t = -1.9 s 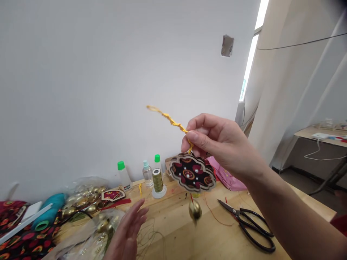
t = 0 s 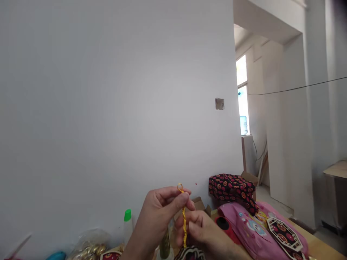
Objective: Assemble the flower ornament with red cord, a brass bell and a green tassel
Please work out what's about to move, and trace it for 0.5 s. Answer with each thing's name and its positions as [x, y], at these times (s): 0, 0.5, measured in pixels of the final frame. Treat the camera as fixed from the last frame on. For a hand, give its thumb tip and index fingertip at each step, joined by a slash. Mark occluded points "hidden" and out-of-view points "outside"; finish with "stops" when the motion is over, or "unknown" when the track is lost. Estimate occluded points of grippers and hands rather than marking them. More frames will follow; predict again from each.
flower ornament with yellow loop, bell and tassel: [190, 254] [205, 259]
left hand: [188, 191]/[191, 202] [195, 191]/[193, 197]
right hand: [190, 229]/[175, 236] [201, 231]/[181, 231]

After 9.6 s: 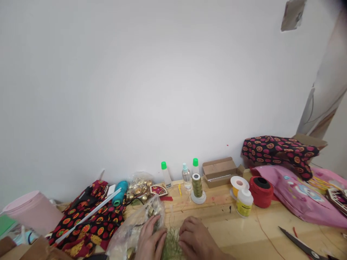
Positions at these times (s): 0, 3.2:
pile of green thread scraps: [171, 245] [179, 247]
right hand: [180, 241]/[181, 249] [185, 236]/[182, 236]

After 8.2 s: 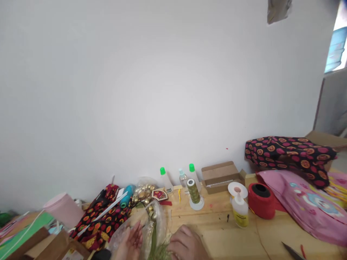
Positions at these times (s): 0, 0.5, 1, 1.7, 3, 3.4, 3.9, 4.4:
pile of green thread scraps: [162, 251] hidden hidden outside outside outside outside [191, 258]
clear plastic bag of bells and green tassels: [142, 227] [143, 227] [144, 223] [133, 238] [131, 253] [136, 245] stops
left hand: [131, 227]/[139, 223] [153, 219]/[152, 212] [155, 226]/[152, 213] [160, 233]/[161, 224] [150, 231]/[148, 219] [171, 239]/[174, 231] [178, 256]/[179, 253] [180, 256]/[180, 259]

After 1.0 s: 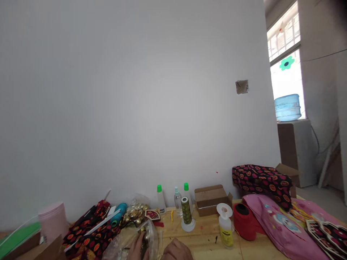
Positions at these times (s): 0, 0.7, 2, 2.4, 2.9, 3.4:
clear plastic bag of bells and green tassels: [136, 242] [126, 253] outside [132, 254] stops
left hand: [147, 246]/[145, 233] [153, 249]/[154, 241] [146, 242]/[144, 232] [165, 248]/[168, 242] outside outside
right hand: [160, 256]/outside outside outside outside outside outside

